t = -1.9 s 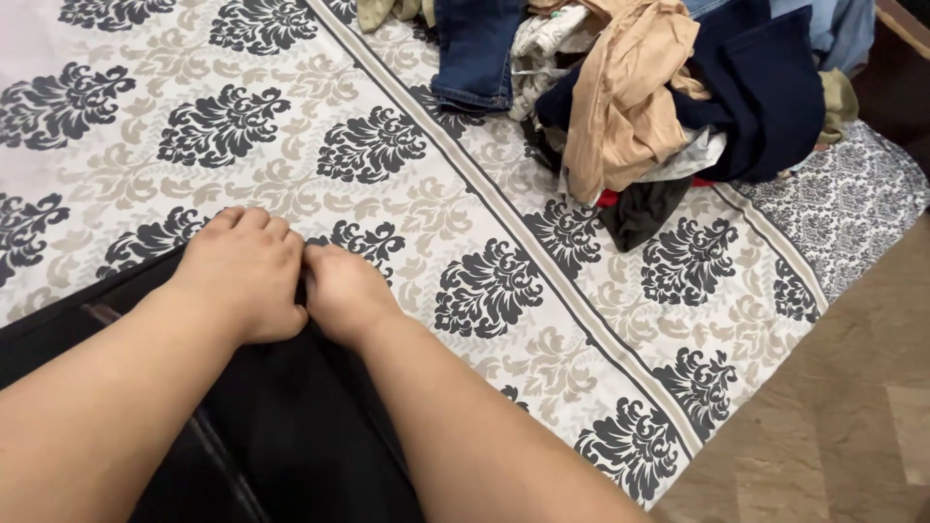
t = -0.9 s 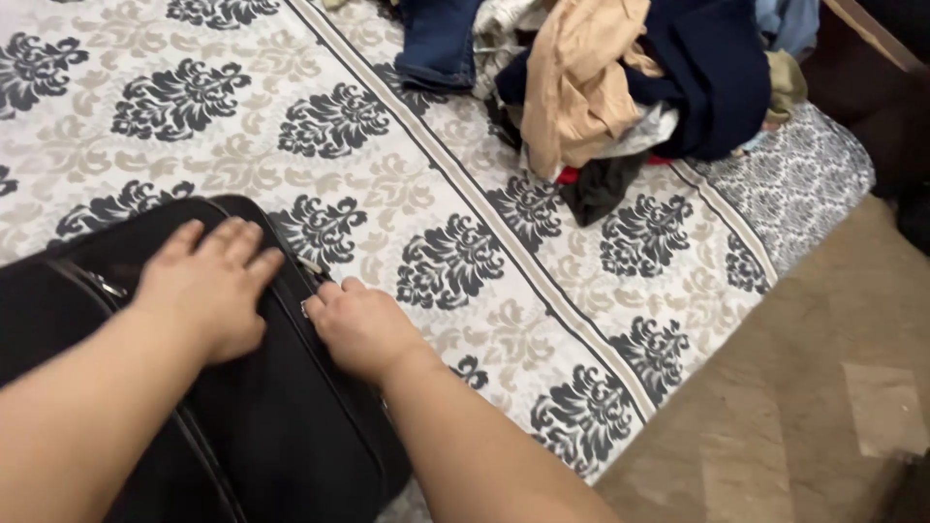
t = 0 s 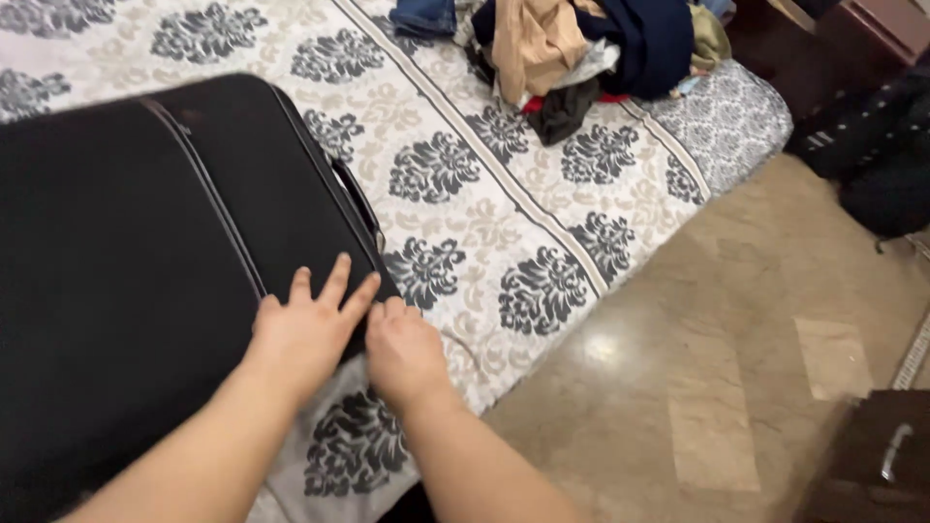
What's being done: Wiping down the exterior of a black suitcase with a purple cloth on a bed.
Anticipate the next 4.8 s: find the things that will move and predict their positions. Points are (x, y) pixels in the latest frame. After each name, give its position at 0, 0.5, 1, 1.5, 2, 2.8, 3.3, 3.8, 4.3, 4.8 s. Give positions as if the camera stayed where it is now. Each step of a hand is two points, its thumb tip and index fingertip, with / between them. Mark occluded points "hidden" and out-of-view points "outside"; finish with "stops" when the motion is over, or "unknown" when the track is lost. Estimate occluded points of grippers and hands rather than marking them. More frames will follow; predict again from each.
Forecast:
black suitcase: (138, 276) (91, 285) (32, 313) outside (4, 268) outside (26, 201) (48, 205) (39, 200) (7, 197)
left hand: (333, 330)/(373, 276) (221, 390)/(271, 328) outside (26, 442)/outside outside outside outside outside outside outside
right hand: (384, 336)/(384, 320) (277, 407)/(280, 397) (135, 467)/(138, 460) (136, 355)/(137, 344) (69, 444)/(74, 436) outside outside outside outside outside

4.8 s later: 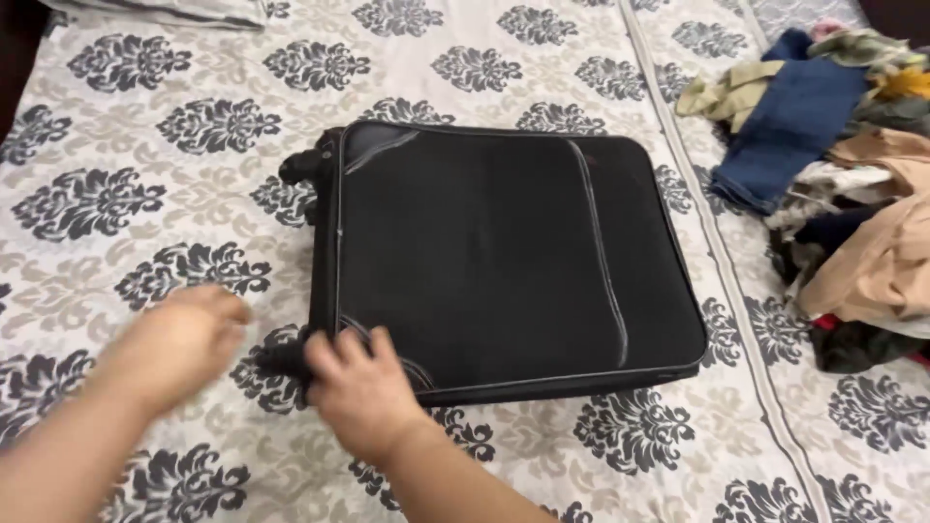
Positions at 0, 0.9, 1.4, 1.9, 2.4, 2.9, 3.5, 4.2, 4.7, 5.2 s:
black suitcase: (501, 261) (493, 258) (506, 262) (526, 275) (575, 273) (645, 251) (656, 237) (659, 217) (711, 238) (761, 274)
left hand: (235, 333)/(245, 318) (286, 380)/(285, 326) (344, 363)/(305, 279) (469, 318)/(471, 236) (608, 320)/(613, 248) (697, 302)/(704, 246) (705, 303)/(705, 260) (729, 306)/(721, 244) (829, 313)/(826, 189) outside
right hand: (333, 401)/(330, 398) (291, 355)/(286, 331) (345, 316)/(339, 295) (482, 307)/(484, 249) (618, 310)/(623, 252) (699, 295)/(703, 252) (701, 304)/(709, 265) (727, 286)/(736, 284) (783, 217)/(787, 224) (876, 129)/(837, 145)

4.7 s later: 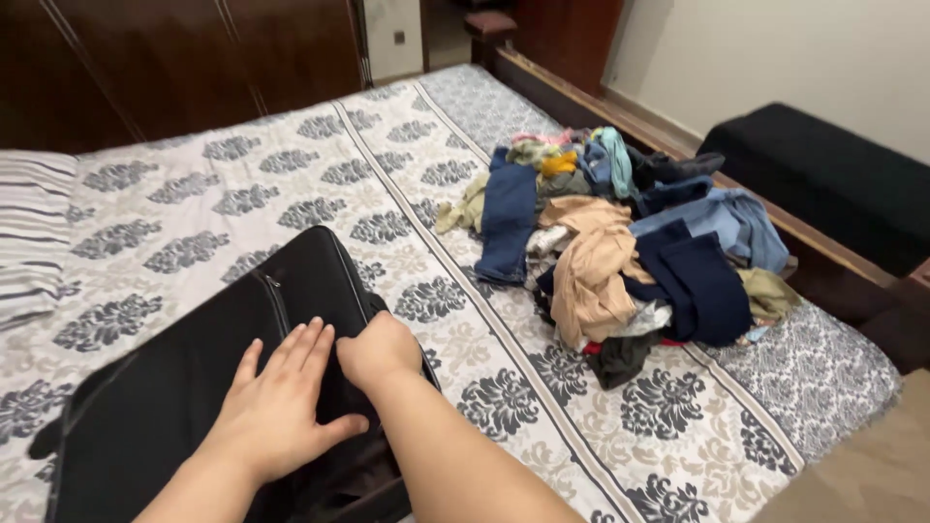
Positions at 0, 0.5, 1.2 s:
black suitcase: (232, 407) (142, 469) outside
left hand: (361, 419)/(326, 323) (266, 447)/(190, 294) outside
right hand: (341, 342)/(375, 335) (227, 313)/(262, 312) outside

